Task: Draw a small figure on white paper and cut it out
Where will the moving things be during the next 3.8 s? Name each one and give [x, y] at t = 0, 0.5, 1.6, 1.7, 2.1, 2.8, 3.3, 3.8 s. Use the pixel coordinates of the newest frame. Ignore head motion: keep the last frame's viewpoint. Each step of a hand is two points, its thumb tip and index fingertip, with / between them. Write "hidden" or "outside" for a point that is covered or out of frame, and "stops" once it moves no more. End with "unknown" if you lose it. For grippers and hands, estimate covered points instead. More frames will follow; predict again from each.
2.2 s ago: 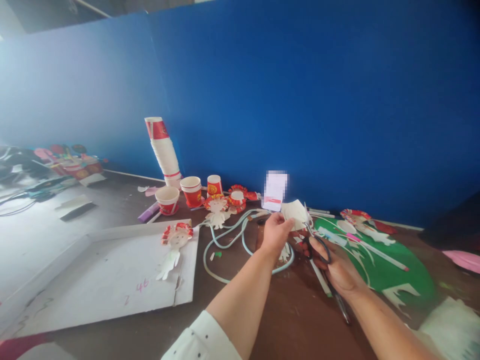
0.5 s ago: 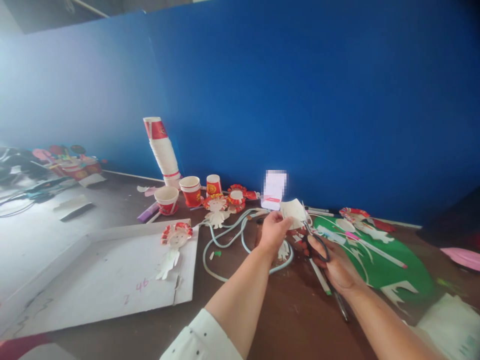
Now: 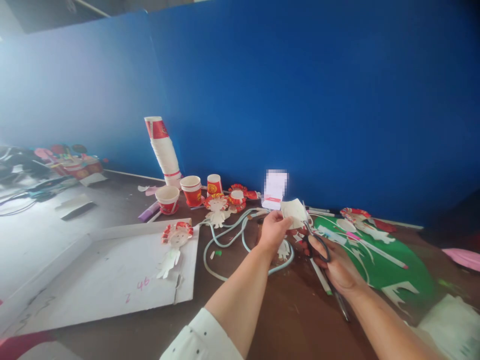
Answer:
left hand: [297, 217]/[289, 218] [296, 216]/[288, 218] [294, 215]/[288, 217] [294, 215]/[288, 217] [294, 216]/[288, 217] [297, 221]/[298, 219] [300, 224]/[300, 223] [305, 224]/[300, 228]

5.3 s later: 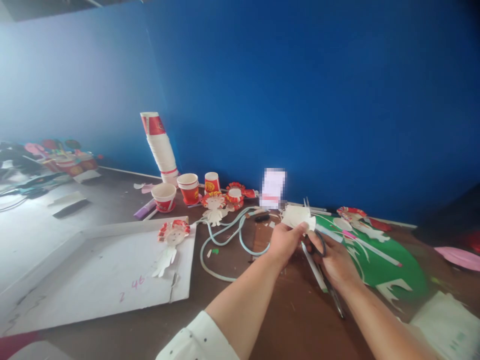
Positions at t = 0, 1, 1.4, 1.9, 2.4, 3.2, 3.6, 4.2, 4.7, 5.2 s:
white paper piece: [298, 217] [290, 212] stops
black-handled scissors: [313, 234] [310, 236] [309, 236] [309, 237] [308, 237] [308, 236] [307, 237] stops
left hand: [309, 222]/[306, 231] [295, 215]/[292, 214] [294, 216]/[292, 215] [292, 217]/[290, 217] [292, 217]/[291, 217] [294, 216]/[292, 217] [294, 216]/[291, 217] [292, 216]/[290, 217] [293, 215]/[290, 213] [294, 219]/[291, 218]
right hand: [308, 232]/[305, 237] [304, 236]/[301, 240] [303, 236]/[297, 236] [302, 237]/[296, 236] [301, 236]/[296, 235] [302, 237]/[295, 233] [301, 237]/[295, 234] [300, 236]/[294, 233] [296, 237]/[291, 237] [298, 236]/[295, 244]

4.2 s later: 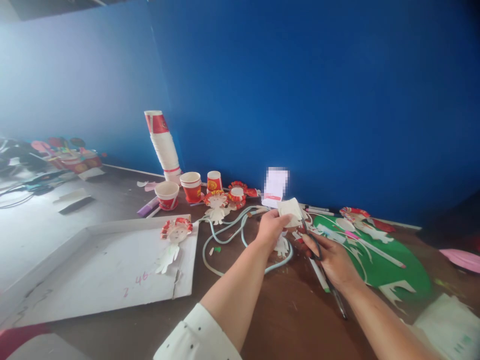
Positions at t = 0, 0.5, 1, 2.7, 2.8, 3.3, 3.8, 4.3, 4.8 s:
right hand: [302, 235]/[297, 232] [298, 237]/[293, 236] [301, 236]/[297, 243] [301, 236]/[294, 236] [301, 236]/[294, 235] [303, 234]/[301, 244] [306, 235]/[303, 244] [305, 235]/[303, 244] [305, 234]/[306, 248]

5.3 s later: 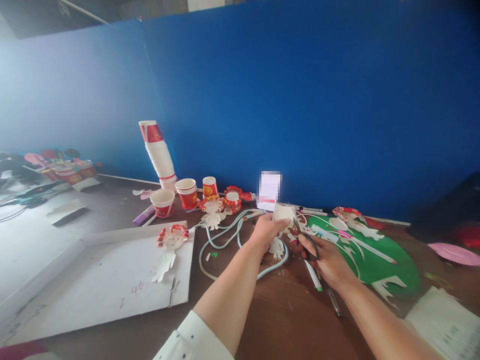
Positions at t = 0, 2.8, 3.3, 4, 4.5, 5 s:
white paper piece: [283, 216] hidden hidden [283, 222] [283, 222] [286, 225]

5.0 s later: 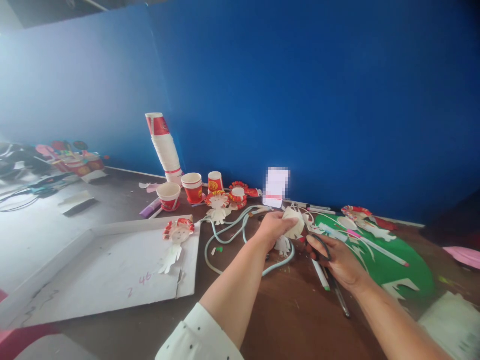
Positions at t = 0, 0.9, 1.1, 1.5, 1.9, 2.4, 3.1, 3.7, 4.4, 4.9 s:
left hand: [299, 220]/[297, 221] [302, 218]/[298, 220] [303, 218]/[298, 220] stops

